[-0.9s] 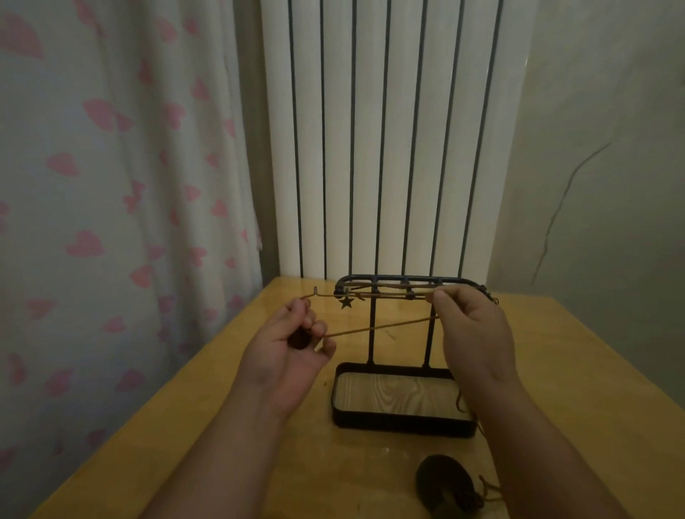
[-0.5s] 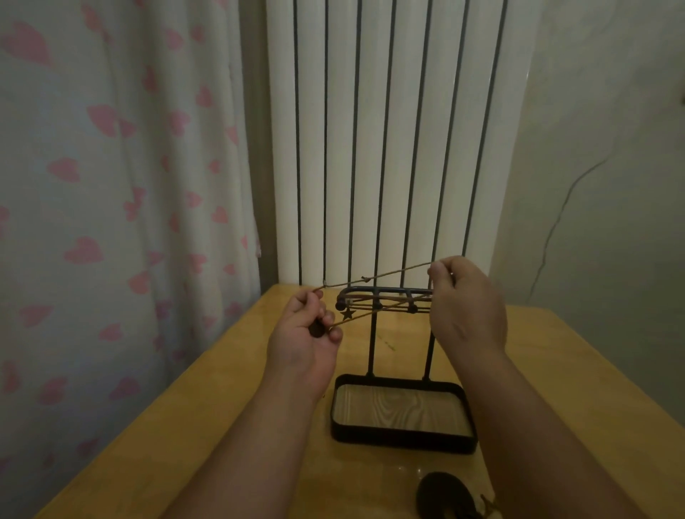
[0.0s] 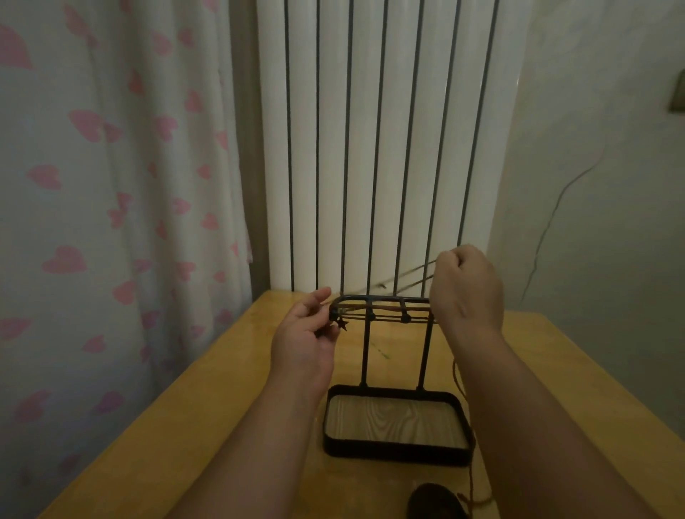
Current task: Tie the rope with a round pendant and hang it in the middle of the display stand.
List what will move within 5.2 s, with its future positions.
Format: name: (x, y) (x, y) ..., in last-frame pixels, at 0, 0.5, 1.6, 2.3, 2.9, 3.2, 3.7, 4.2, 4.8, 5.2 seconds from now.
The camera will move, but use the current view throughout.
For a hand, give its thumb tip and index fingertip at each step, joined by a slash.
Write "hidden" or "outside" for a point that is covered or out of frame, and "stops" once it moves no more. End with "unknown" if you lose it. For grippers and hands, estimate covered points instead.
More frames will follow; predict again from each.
brown cord necklace with round pendants: (396, 290) (426, 291) (484, 335) (454, 365) (450, 370) (412, 366) (403, 360) (385, 346) (376, 330) (380, 319)
left hand: (324, 311)/(330, 291) (335, 301)/(340, 275) (343, 308)/(348, 286) (433, 417)/(436, 390) (441, 380)/(455, 389) (399, 367)/(411, 375) (390, 364)/(402, 373) (343, 357)/(351, 362) (307, 318)/(312, 316) (297, 277)/(292, 278)
right hand: (455, 256)/(438, 268) (461, 260)/(451, 265) (502, 339)/(489, 335) (450, 370)/(436, 376) (458, 362)/(438, 365) (457, 370)/(455, 341) (469, 351)/(471, 328) (478, 353)/(474, 338) stops

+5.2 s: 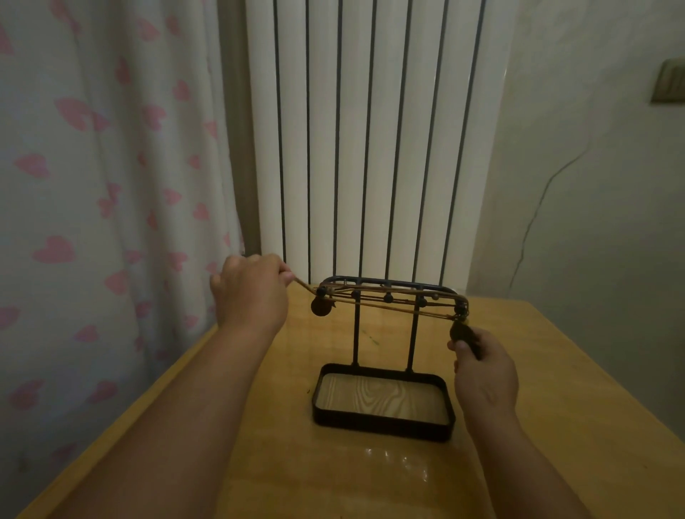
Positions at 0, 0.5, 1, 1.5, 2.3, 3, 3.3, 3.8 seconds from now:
brown cord necklace with round pendants: (369, 304) (377, 301) (376, 302) (375, 301) (387, 300) (388, 304) (388, 313) (384, 329)
left hand: (287, 264)/(283, 266) (289, 258)/(280, 268) (279, 267)/(290, 263) (316, 260)/(319, 240) (356, 263)/(373, 254) (375, 278)/(385, 268) (374, 285)/(386, 278) (369, 290)/(377, 278)
right hand: (461, 338)/(460, 321) (459, 340)/(455, 324) (460, 340)/(457, 325) (461, 340)/(457, 325) (458, 341)/(452, 328) (457, 341)/(452, 326) (457, 341)/(451, 327) (455, 341)/(446, 329)

